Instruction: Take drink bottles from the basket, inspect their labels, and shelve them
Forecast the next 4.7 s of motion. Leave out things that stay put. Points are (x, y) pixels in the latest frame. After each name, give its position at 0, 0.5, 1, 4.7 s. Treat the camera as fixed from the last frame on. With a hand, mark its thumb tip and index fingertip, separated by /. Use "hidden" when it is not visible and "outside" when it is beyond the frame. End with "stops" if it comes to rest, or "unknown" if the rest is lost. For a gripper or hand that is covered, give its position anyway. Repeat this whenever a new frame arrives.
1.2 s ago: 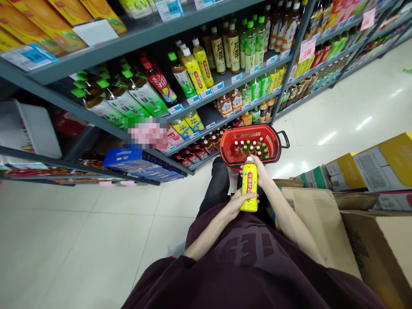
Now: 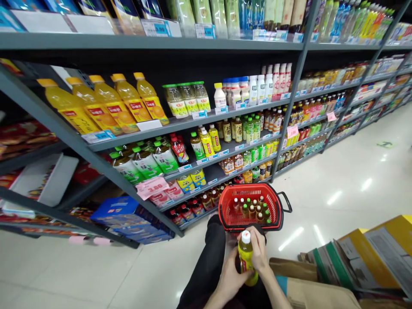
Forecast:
yellow drink bottle with white cap: (247, 258) (243, 227) (227, 188) (216, 139)
left hand: (252, 269)/(248, 244) (246, 224)/(241, 214) (229, 187)/(222, 180) (220, 145)/(223, 136)
right hand: (252, 230)/(242, 236) (265, 219)/(256, 220) (254, 221)/(251, 225) (238, 242)/(237, 245)

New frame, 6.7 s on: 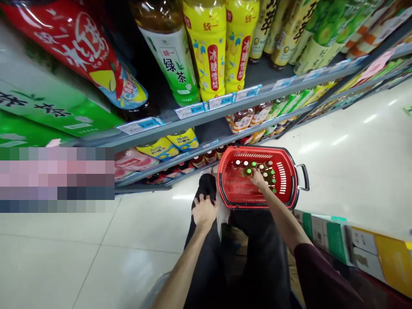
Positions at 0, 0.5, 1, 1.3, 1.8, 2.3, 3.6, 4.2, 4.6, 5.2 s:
green tea bottle with green cap: (248, 174) (244, 173) (248, 198) (287, 265) outside outside outside outside outside outside
left hand: (212, 201)/(209, 201) (204, 200)/(203, 202) (208, 203)/(205, 200) (223, 224)/(223, 209) outside/(282, 297) outside outside outside outside outside/(297, 308)
right hand: (250, 175)/(250, 168) (240, 179)/(241, 177) (254, 209)/(252, 207) (302, 272)/(303, 272) outside/(360, 308) outside/(340, 308) (348, 300)/(342, 296) (343, 295)/(340, 293) (345, 299)/(344, 298) outside/(342, 291)

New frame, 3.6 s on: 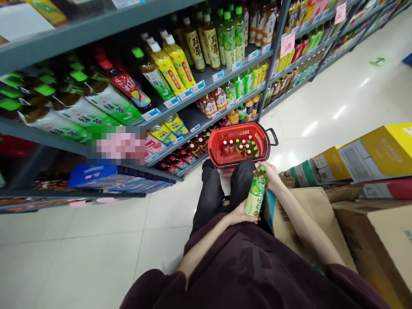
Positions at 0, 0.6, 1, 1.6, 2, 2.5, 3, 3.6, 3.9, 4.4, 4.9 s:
green tea bottle with green cap: (256, 193) (256, 192) (256, 192) (253, 185) (253, 185) (253, 185) (259, 189) stops
left hand: (258, 221)/(257, 201) (258, 221)/(258, 200) (258, 221)/(258, 201) (258, 209)/(248, 186) (252, 198)/(249, 188) (253, 199)/(248, 189) (257, 202)/(260, 194) (261, 206)/(254, 194) (258, 204)/(254, 195) (251, 200)/(255, 195) (251, 201)/(253, 193)
right hand: (256, 160)/(261, 166) (256, 161)/(261, 165) (257, 161)/(261, 166) (253, 160)/(256, 160) (252, 162)/(254, 164) stops

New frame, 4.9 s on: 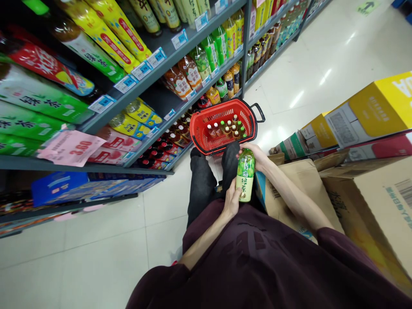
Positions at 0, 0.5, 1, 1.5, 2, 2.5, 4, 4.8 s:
left hand: (241, 186)/(242, 177) (247, 190)/(239, 179) (247, 188)/(238, 179) (242, 186)/(238, 178) (242, 184)/(238, 176) (246, 188)/(238, 178) stops

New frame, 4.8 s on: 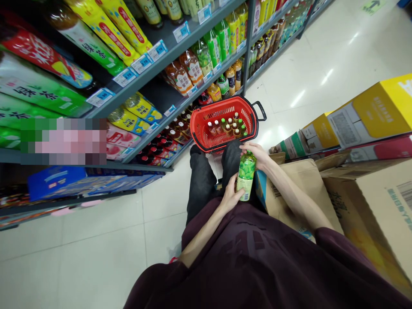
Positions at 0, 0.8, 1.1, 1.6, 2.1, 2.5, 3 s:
green tea bottle with green cap: (246, 175) (239, 173) (238, 176) (242, 173) (231, 169) (219, 161) (211, 136)
left hand: (246, 189)/(241, 172) (246, 182)/(240, 173) (242, 182)/(243, 177) (249, 182)/(245, 174) (241, 181)/(235, 169) (219, 173)/(217, 150) (211, 146)/(219, 123)
right hand: (238, 147)/(247, 151) (238, 145)/(239, 143) (235, 148)/(235, 144) (231, 149)/(236, 150) (224, 156)/(226, 152) (214, 170)/(210, 152) (218, 145)/(210, 128)

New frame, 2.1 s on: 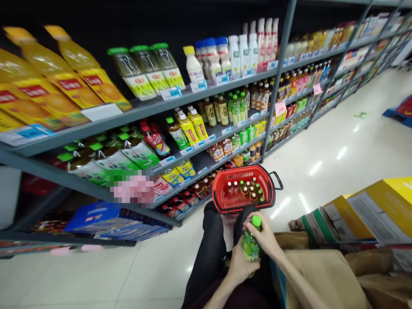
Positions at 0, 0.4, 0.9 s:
green tea bottle with green cap: (252, 241) (241, 229) (237, 201)
left hand: (260, 261)/(254, 241) (239, 243)/(240, 216) (236, 211)/(246, 192)
right hand: (247, 225)/(248, 221) (235, 239)/(235, 217) (242, 210)/(237, 193)

